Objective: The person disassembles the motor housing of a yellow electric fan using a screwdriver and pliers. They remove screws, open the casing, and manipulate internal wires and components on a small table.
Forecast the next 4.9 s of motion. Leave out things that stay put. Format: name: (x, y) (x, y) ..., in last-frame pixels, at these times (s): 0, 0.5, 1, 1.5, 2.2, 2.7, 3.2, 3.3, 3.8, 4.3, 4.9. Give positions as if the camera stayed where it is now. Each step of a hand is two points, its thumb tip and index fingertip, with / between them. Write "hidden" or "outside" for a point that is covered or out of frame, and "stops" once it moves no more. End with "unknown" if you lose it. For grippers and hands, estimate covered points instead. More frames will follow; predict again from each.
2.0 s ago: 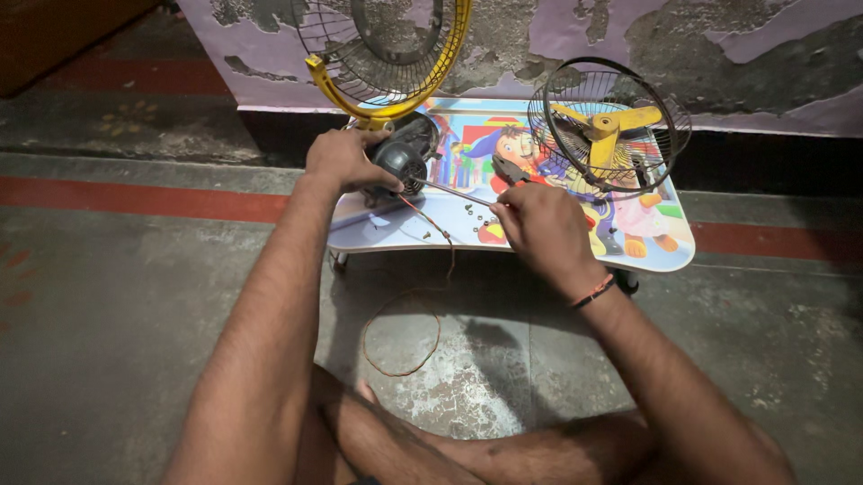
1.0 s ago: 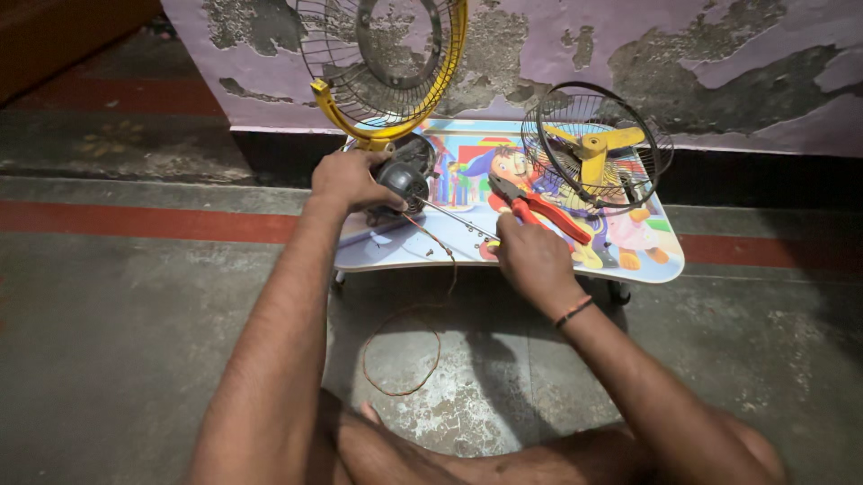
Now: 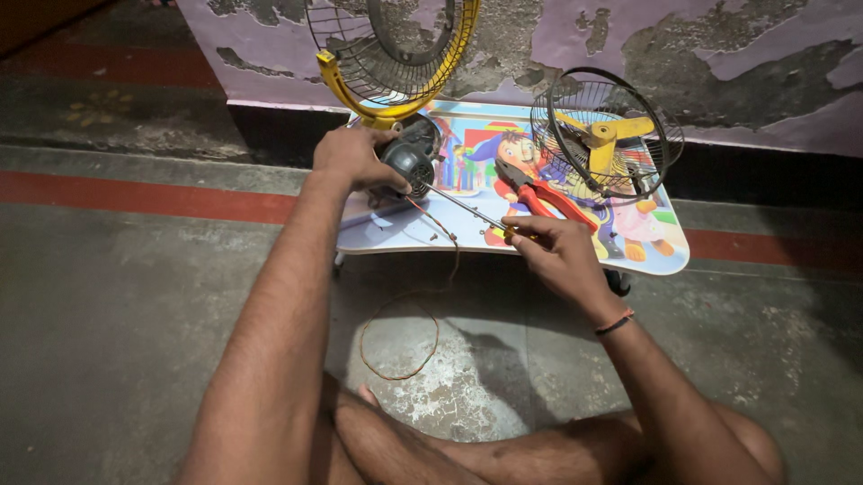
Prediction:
yellow-handled screwdriver: (496, 224) (495, 219) (494, 220) (510, 218) (503, 219) (514, 197) (463, 181) (465, 182) (474, 190) stops
black motor cover: (407, 170) (406, 170) (407, 165) (408, 165) (409, 164) (405, 168) (404, 169) (406, 166) (403, 163) (422, 173) (452, 193)
left hand: (403, 195)/(392, 136) (403, 195)/(392, 136) (402, 192)/(393, 134) (403, 193)/(391, 133) (403, 192)/(393, 132) (401, 195)/(391, 138) (401, 198)/(390, 139) (400, 197)/(390, 140) (370, 176)/(384, 128) (367, 170)/(384, 134) (366, 167)/(387, 131)
right hand: (516, 238)/(508, 219) (513, 228)/(508, 213) (506, 235)/(504, 225) (502, 224)/(513, 221) (507, 228)/(513, 216) (523, 204)/(524, 189) (479, 193)/(485, 175) (445, 179)/(454, 159) (382, 181)/(416, 144) (418, 184)/(438, 159) (450, 215)/(469, 154)

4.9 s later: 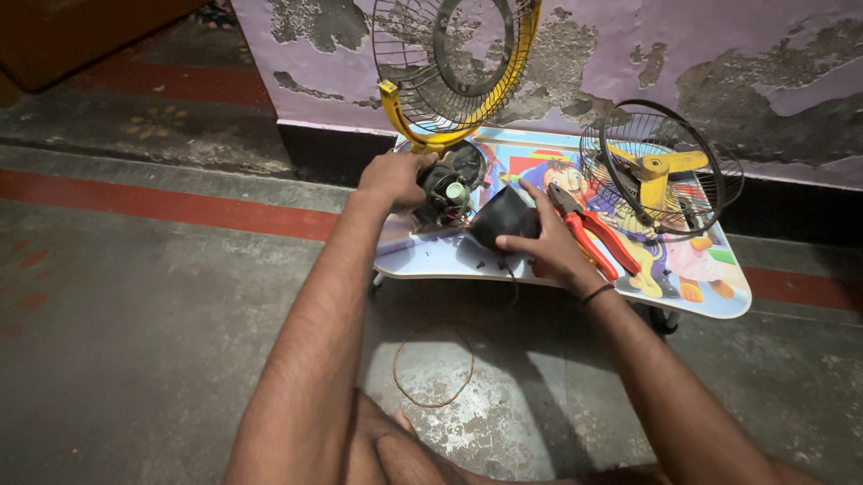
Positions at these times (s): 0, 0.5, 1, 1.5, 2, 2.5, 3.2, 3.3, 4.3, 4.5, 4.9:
left hand: (416, 192)/(436, 158) (415, 192)/(436, 158) (413, 192)/(435, 158) (415, 189)/(435, 158) (419, 175)/(427, 156) (451, 216)/(439, 182) (441, 222)/(431, 183) (440, 221)/(430, 184) (436, 210)/(436, 183) (427, 209)/(431, 184) (419, 208)/(412, 177)
right hand: (500, 244)/(520, 184) (502, 268)/(518, 188) (506, 261)/(528, 191) (516, 261)/(538, 184) (512, 262)/(532, 195) (509, 264)/(528, 197) (517, 246)/(527, 178) (515, 233)/(528, 172) (461, 182)/(468, 173) (457, 188)/(464, 183) (466, 178)/(469, 182)

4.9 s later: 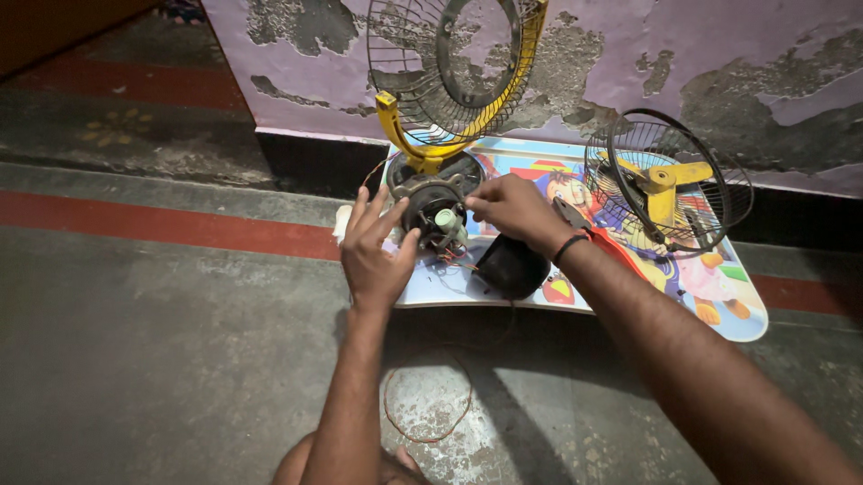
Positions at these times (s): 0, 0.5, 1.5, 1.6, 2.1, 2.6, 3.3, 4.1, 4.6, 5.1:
red-handled pliers: (593, 233) (593, 233) (593, 233) (593, 233) (588, 239) (582, 205) (433, 149) (429, 158) (435, 164) (440, 151)
left hand: (417, 235)/(408, 202) (415, 228)/(420, 207) (405, 238)/(428, 208) (405, 239)/(427, 208) (400, 242)/(419, 207) (398, 216)/(402, 182) (424, 189)/(418, 168) (418, 166)/(414, 137) (414, 156)/(405, 115) (422, 154)/(415, 112)
right hand: (467, 201)/(469, 203) (471, 201)/(439, 191) (594, 256)/(603, 228) (596, 266)/(607, 237) (600, 266)/(610, 234) (616, 211)/(584, 202) (432, 134)/(422, 118) (437, 123)/(437, 120) (436, 131)/(443, 114) (419, 186)/(424, 116)

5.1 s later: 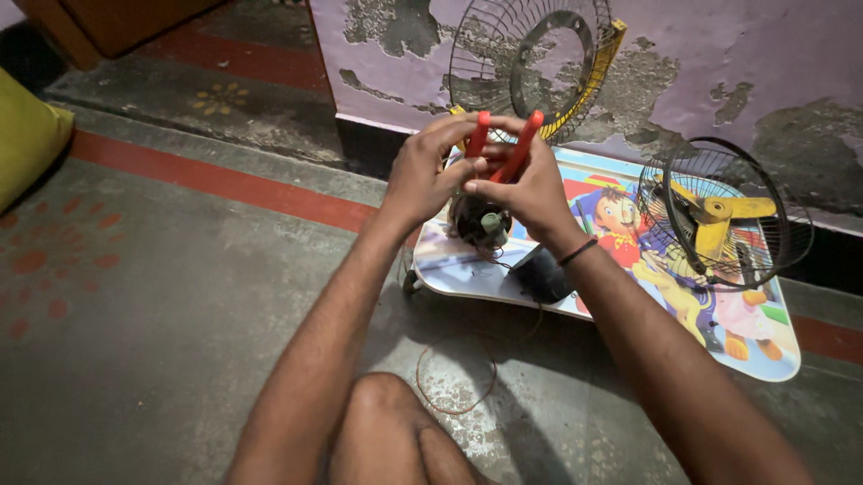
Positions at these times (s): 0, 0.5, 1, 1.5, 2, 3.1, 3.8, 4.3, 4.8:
red-handled pliers: (495, 162) (504, 139) (456, 166) (411, 178) (399, 218) (400, 204) (402, 227) (437, 170) (402, 227)
left hand: (479, 161)/(479, 125) (533, 160)/(529, 105) (481, 112)/(468, 109) (373, 121)/(367, 122) (334, 190)/(339, 195) (334, 169)/(337, 165) (338, 209)/(343, 214) (438, 114)/(426, 72) (340, 212)/(345, 221)
right hand: (472, 189)/(486, 129) (464, 191)/(468, 176) (506, 206)/(475, 181) (508, 212)/(475, 181) (491, 215)/(479, 178) (500, 216)/(478, 182) stops

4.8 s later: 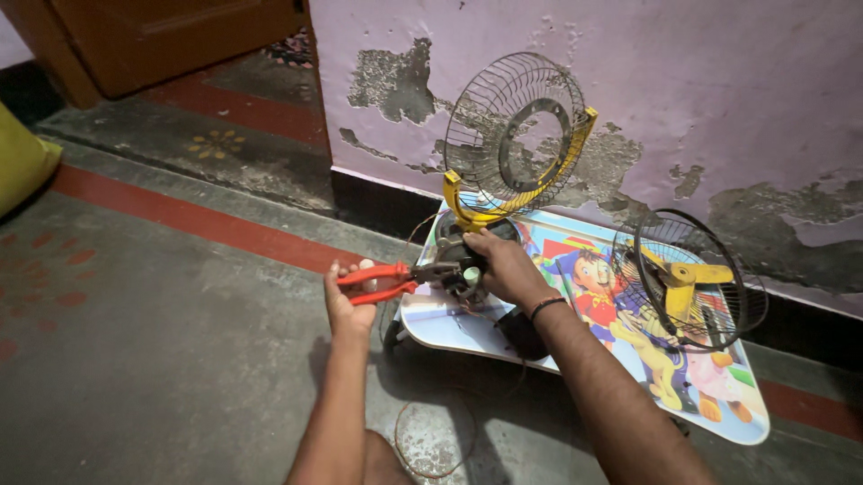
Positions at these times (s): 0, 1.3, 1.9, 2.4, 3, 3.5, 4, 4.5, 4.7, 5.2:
red-handled pliers: (392, 279) (414, 235) (394, 261) (430, 234) (395, 270) (392, 254) (399, 235) (395, 282) (390, 262) (392, 252)
left hand: (333, 262)/(337, 271) (392, 182)/(386, 176) (325, 224)/(330, 236) (428, 169)/(420, 165) (334, 243)/(337, 250) (334, 214)/(332, 227) (354, 194)/(346, 181) (347, 269)/(353, 277) (330, 233)/(337, 237) (334, 211)/(334, 223)

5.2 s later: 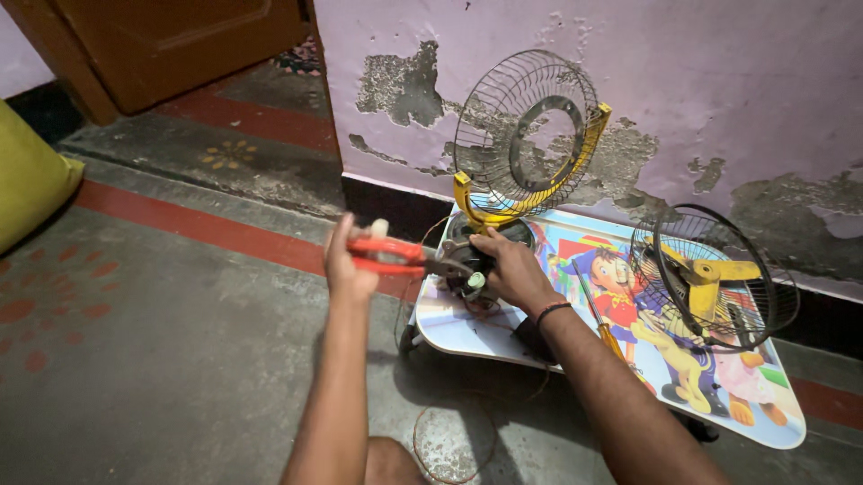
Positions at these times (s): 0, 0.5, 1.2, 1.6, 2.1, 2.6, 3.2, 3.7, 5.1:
red-handled pliers: (405, 259) (416, 241) (414, 291) (409, 289) (401, 290) (396, 312) (539, 306) (549, 321) (499, 331)
left hand: (346, 220)/(346, 232) (370, 200)/(363, 184) (374, 283)/(389, 286) (362, 285)/(365, 294) (356, 280)/(358, 291) (340, 304)/(354, 306) (550, 391)/(533, 370) (474, 276)/(478, 246) (465, 286)/(473, 252)
right hand: (491, 266)/(471, 237) (493, 268)/(472, 238) (491, 269)/(472, 240) (493, 268)/(475, 240) (498, 272)/(473, 240) (510, 260)/(488, 217) (527, 302)/(516, 291) (566, 331)/(515, 309) (517, 357)/(465, 318)

